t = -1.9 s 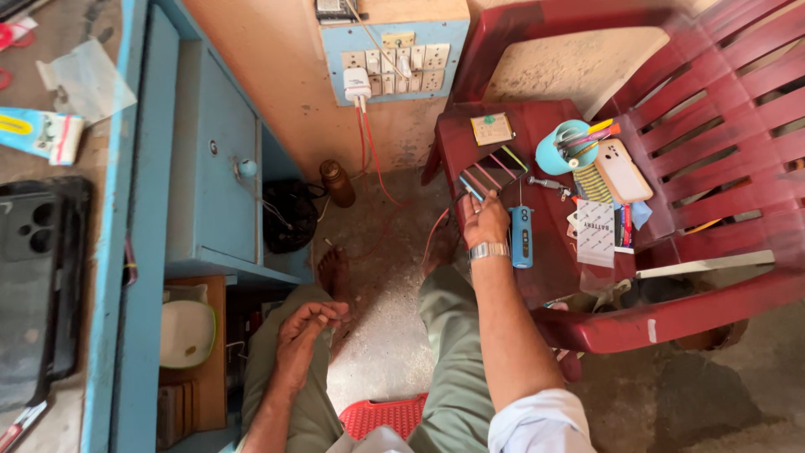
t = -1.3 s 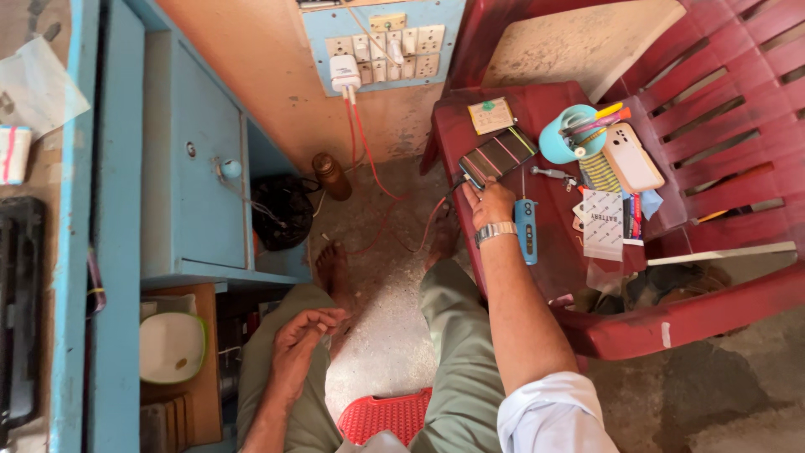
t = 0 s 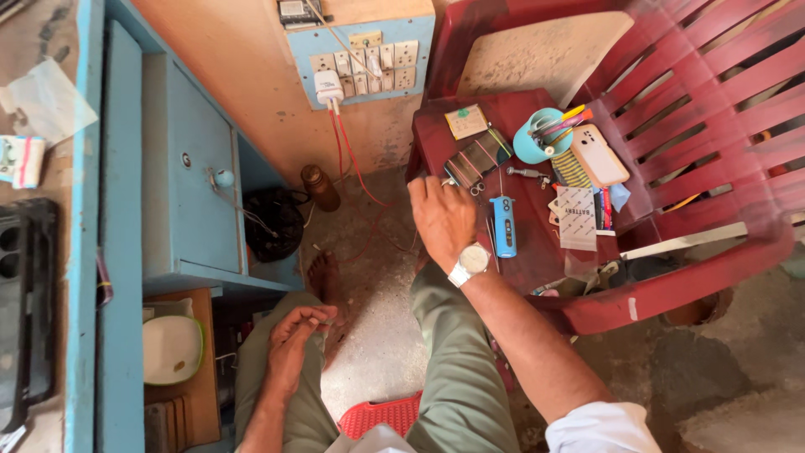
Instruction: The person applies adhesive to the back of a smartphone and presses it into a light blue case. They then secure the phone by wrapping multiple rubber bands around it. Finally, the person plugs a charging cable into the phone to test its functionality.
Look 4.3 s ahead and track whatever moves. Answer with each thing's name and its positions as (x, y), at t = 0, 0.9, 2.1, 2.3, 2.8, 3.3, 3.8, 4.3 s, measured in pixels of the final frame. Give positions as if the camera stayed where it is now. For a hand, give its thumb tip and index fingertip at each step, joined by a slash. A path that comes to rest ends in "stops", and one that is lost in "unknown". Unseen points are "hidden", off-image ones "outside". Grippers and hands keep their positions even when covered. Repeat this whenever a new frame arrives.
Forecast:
blue handheld glue remover tool: (503, 226) (504, 210) (518, 217) (521, 223) stops
white battery packet: (576, 218) (576, 218) (576, 218) (576, 218) (576, 218) (576, 218) (577, 233) (592, 223)
red charging cable: (411, 242) (421, 219) stops
left hand: (313, 318)/(325, 318) (320, 318)/(332, 319) (319, 317)/(331, 318) (320, 319)/(332, 319) (318, 320)/(330, 320) (325, 322)/(336, 320) (332, 330)/(338, 327) (333, 329)/(339, 326)
right hand: (418, 188)/(421, 195) (500, 233)/(518, 210) (506, 233)/(507, 231) (485, 224)/(487, 210) (477, 214)/(484, 208) (595, 198)/(595, 198) (552, 218)/(573, 217) (594, 212)/(584, 206)

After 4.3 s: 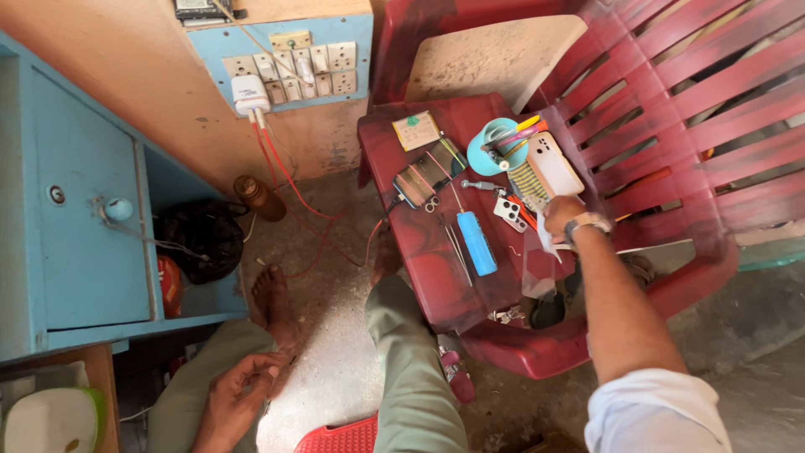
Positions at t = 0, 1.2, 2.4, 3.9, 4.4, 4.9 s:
smartphone wrapped in rubber bands: (431, 172) (431, 172) (431, 168) (320, 325) (298, 320) (310, 333)
peach and white phone case: (553, 165) (579, 163) (311, 283) (309, 268) (278, 264) (299, 274)
red charging cable: (370, 242) (370, 242) (370, 242) (347, 401) (343, 396) (352, 427)
left hand: (274, 368)/(282, 363) (275, 369)/(281, 361) (303, 293)/(309, 284) (296, 314)/(313, 297) (276, 309)/(292, 307) (306, 353)/(343, 316)
right hand: (549, 223)/(540, 216) (579, 187)/(580, 181) (416, 175)/(460, 181) (323, 349)/(331, 328) (337, 358)/(331, 337) (347, 383)/(344, 374)

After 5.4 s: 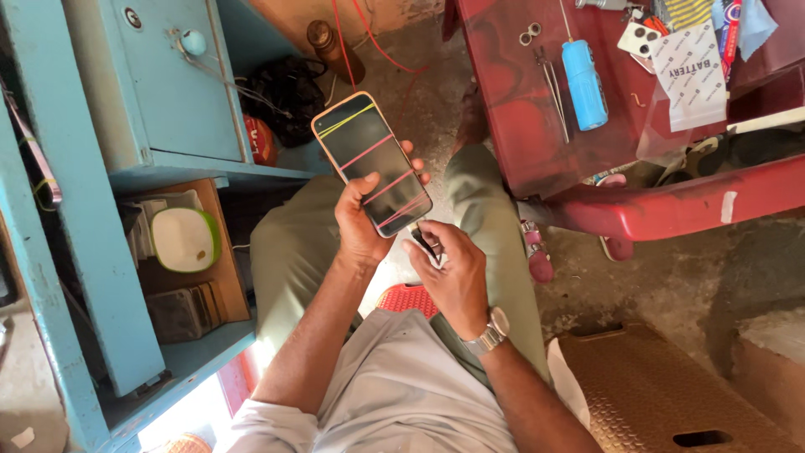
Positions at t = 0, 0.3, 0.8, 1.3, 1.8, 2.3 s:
smartphone wrapped in rubber bands: (374, 166) (383, 174) (366, 171) (371, 198) (376, 201) (378, 190)
peach and white phone case: (346, 102) (356, 110) (342, 108) (354, 134) (357, 140) (359, 134)
red charging cable: (434, 255) (442, 209) (417, 199) (425, 200) (425, 200) (399, 121)
left hand: (374, 176)/(397, 143) (383, 185)/(407, 149) (359, 184)/(393, 149) (314, 144)/(341, 136) (323, 144)/(348, 144) (313, 147)/(338, 141)
right hand: (408, 246)/(424, 226) (414, 237)/(429, 231) (427, 221)/(414, 212) (415, 242)/(409, 229) (419, 239)/(417, 233) (400, 252)/(399, 243)

